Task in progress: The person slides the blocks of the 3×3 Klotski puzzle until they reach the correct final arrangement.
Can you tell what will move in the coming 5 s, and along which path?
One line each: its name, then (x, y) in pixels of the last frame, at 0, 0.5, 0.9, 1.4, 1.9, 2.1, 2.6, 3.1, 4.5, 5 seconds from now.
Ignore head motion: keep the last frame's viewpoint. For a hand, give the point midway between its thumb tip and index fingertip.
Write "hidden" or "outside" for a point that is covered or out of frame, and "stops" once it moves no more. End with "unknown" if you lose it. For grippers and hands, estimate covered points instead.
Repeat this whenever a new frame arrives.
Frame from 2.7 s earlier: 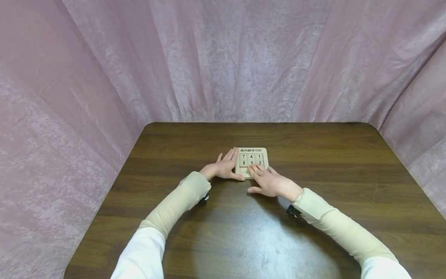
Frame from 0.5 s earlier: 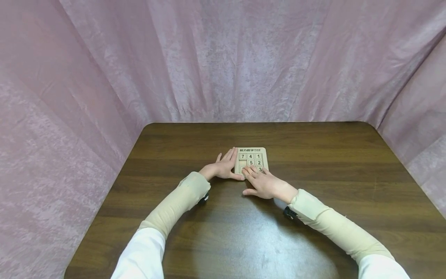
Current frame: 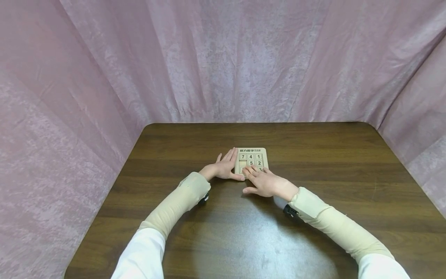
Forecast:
right hand: (241, 178) (241, 171) (240, 168) unknown

